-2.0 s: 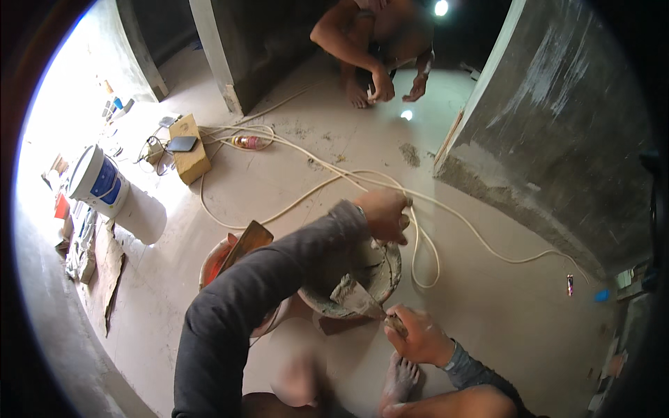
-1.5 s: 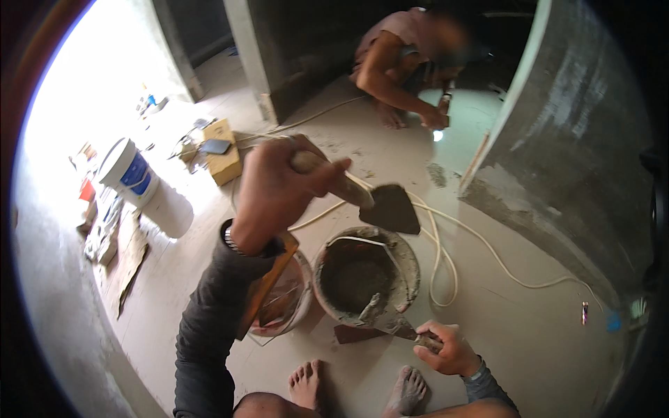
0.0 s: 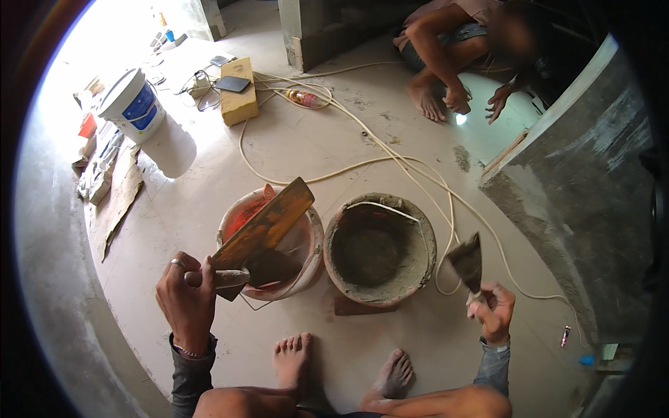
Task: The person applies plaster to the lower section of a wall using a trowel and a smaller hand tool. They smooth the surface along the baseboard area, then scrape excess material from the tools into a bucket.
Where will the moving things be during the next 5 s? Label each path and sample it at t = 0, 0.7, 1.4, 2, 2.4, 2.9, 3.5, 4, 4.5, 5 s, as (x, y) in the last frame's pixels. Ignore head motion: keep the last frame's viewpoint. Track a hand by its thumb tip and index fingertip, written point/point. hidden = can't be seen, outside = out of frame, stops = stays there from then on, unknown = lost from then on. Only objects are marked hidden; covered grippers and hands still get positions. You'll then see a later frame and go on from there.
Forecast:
putty knife with pale handle: (471, 276) (499, 290) (481, 252) (471, 241) (467, 261) (439, 292) (431, 281) (454, 241) (420, 290) (401, 297)
wooden-handled trowel: (249, 275) (305, 245) stops
mortar-coated bucket: (379, 250) (379, 249) (387, 255) (413, 258) (420, 260) (421, 258) (418, 252) (414, 244) stops
left hand: (204, 261)/(195, 269) (366, 202)/(358, 182) (364, 223)/(358, 212) (445, 225)/(447, 217) (453, 219)/(450, 221) (449, 211)/(445, 212) (437, 209)/(438, 201) (427, 200)/(424, 196) (428, 208)/(427, 200) (413, 206)/(408, 202)
right hand: (476, 305)/(476, 292) (505, 313)/(505, 303) (498, 271)/(501, 259) (486, 259)/(482, 245) (477, 275)/(479, 268) (445, 298)/(446, 302) (439, 293)/(434, 299) (460, 260)/(453, 238) (422, 297)/(421, 295) (403, 295)/(402, 305)

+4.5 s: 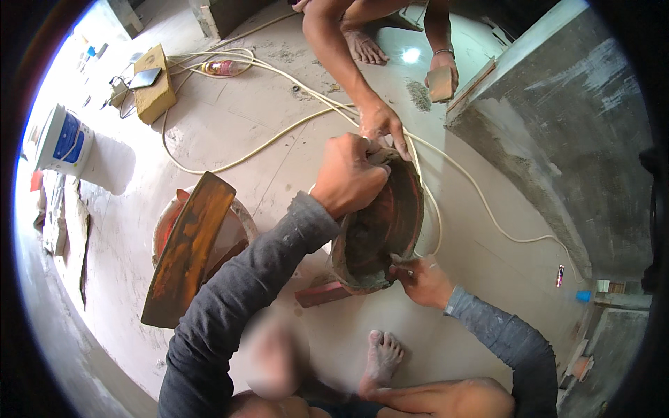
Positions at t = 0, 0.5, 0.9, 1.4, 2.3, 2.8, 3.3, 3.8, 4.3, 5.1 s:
putty knife with pale handle: (393, 262) (369, 280) (355, 287) (355, 247) (382, 225) (404, 231) (412, 230) (447, 220) (438, 226) (517, 220)
long yellow plastering float: (189, 249) (189, 249) (189, 249) (189, 249) (189, 249) (189, 249) (189, 249) (189, 249) (192, 252) (395, 173)
mortar-coated bucket: (376, 222) (370, 221) (376, 216) (379, 212) (357, 220) (368, 226) (377, 227) (385, 230) stops
left hand: (382, 168)/(380, 157) (362, 169)/(355, 165) (361, 163)/(354, 159) (357, 166)/(357, 158) (336, 159)/(334, 155) (352, 164)/(351, 160) (362, 166)/(354, 171) (254, 183)/(248, 172) (175, 260)/(172, 254) (367, 156)/(391, 135)
right hand: (396, 270)/(395, 268) (371, 278)/(373, 290) (358, 274)/(359, 287) (357, 231)/(362, 239) (400, 246)/(396, 227) (422, 250)/(420, 234) (429, 240)/(427, 223) (461, 243)/(458, 230) (453, 251)/(448, 236) (517, 280)/(508, 232)

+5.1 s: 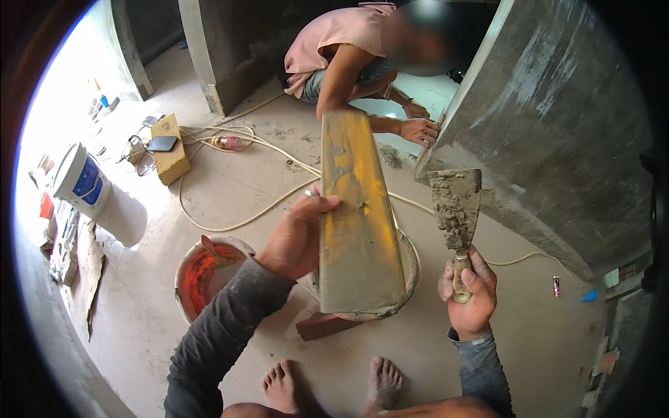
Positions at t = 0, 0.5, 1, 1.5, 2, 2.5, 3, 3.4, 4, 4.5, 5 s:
putty knife with pale handle: (458, 228) (425, 228) (406, 250) (389, 283) (403, 262) (406, 247) (391, 241) (401, 228) (451, 255) (436, 302) (396, 336)
long yellow plastering float: (358, 211) (361, 227) (374, 240) (348, 238) (345, 216) (295, 224) (313, 221) (350, 208) (391, 213) (371, 224) (354, 241)
mortar-coated bucket: (383, 268) (383, 268) (383, 268) (383, 268) (383, 268) (383, 268) (374, 269) (389, 272) (409, 280) (409, 282) (414, 287)
left hand: (333, 198)/(351, 186) (365, 231)/(385, 224) (356, 245)/(377, 235) (317, 254)/(345, 235) (313, 233)/(331, 218) (284, 235)/(301, 227) (312, 220)/(337, 219) (353, 217)/(371, 215) (386, 209)/(403, 209) (363, 224)/(381, 223) (366, 244)/(391, 243)
right hand: (469, 272)/(456, 240) (429, 274)/(427, 244) (418, 284)/(422, 258) (414, 311)/(410, 297) (422, 284)/(412, 288) (433, 257)/(430, 248) (414, 243)/(403, 229) (423, 223)/(416, 216) (461, 264)/(467, 255) (437, 311)/(446, 307) (392, 340)/(391, 355)

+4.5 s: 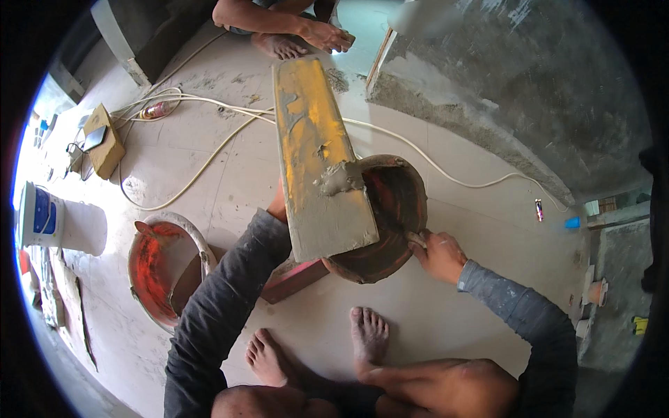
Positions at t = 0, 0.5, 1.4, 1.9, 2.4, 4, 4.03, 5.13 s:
putty knife with pale handle: (410, 236) (370, 282) (315, 281) (358, 218) (364, 188) (407, 222) (411, 215) (343, 255)
long yellow plastering float: (319, 157) (309, 183) (279, 220) (227, 209) (305, 186) (257, 180) (246, 180) (276, 272)
mortar-coated bucket: (373, 218) (383, 226) (359, 218) (333, 211) stops
left hand: (306, 159)/(329, 154) (309, 183)/(341, 177) (261, 204)/(290, 192) (223, 202)/(245, 187) (297, 181)/(325, 175) (259, 186)/(270, 168) (253, 188)/(265, 169) (291, 295)/(300, 284)
right hand: (412, 247)/(422, 241) (365, 289)/(369, 305) (309, 272)/(312, 289) (371, 259)/(361, 270) (377, 231)/(383, 208) (420, 255)/(428, 245) (424, 250)/(431, 242) (368, 267)/(383, 263)

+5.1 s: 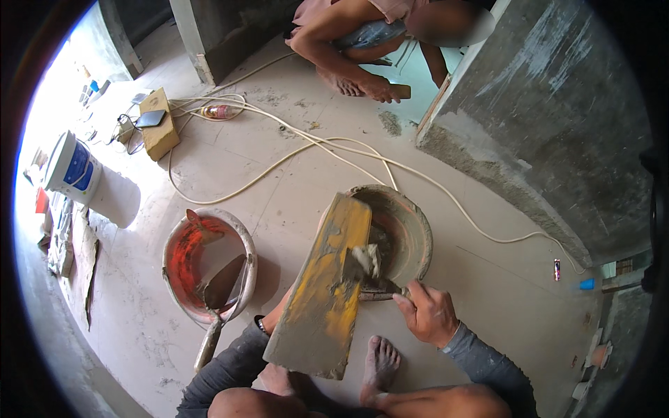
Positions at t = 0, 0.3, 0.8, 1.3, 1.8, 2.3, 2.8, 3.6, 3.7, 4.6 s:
putty knife with pale handle: (378, 282) (387, 251) (405, 255) (409, 247) (422, 243) (451, 226) (417, 217) (407, 215) (415, 220) (423, 234)
long yellow plastering float: (324, 284) (277, 274) (131, 244) (159, 265) (184, 261) stops
mortar-coated bucket: (378, 241) (378, 241) (378, 241) (378, 241) (378, 241) (377, 242) (352, 241) (360, 248) (363, 250) (368, 248)
left hand: (323, 310)/(332, 303) (271, 284)/(277, 274) (166, 250)/(168, 243) (173, 261)/(173, 270) (157, 280)/(156, 278) (335, 220)/(332, 224) (369, 185)/(368, 183) (401, 191)/(387, 189) (405, 194)/(392, 194) (408, 193)/(396, 188)
right hand: (399, 297)/(412, 295) (407, 259)/(419, 286) (424, 268)/(428, 290) (428, 264)/(424, 280) (441, 260)/(444, 258) (470, 247)/(471, 241) (441, 234)/(440, 221) (437, 229)/(427, 215) (436, 230)/(430, 218) (440, 249)/(438, 241)

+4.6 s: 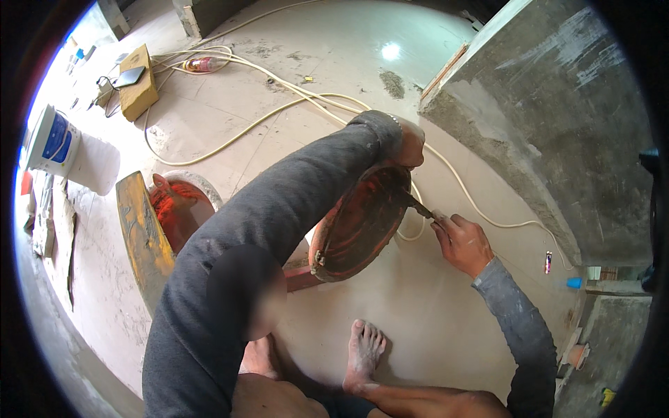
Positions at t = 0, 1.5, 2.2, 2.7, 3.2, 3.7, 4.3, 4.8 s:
putty knife with pale handle: (422, 210) (408, 201) (391, 246) (343, 287) (401, 218) (359, 259) (374, 234) (403, 219)
mortar-coated bucket: (359, 220) (355, 220) (356, 223) (343, 221) (353, 198) (355, 200) (348, 188) (344, 191)
left hand: (410, 162)/(396, 155) (403, 158)/(397, 149) (400, 161)/(397, 152) (367, 157)/(358, 153) (317, 198)/(291, 211) (319, 208)/(308, 226) (300, 212)/(301, 217) (323, 228)/(313, 229)
right hand: (439, 229)/(438, 220) (417, 215)/(414, 198) (391, 253)/(401, 254) (351, 297)/(350, 316) (406, 230)/(412, 233) (363, 263)/(366, 279) (378, 254)/(385, 263) (418, 235)/(430, 245)

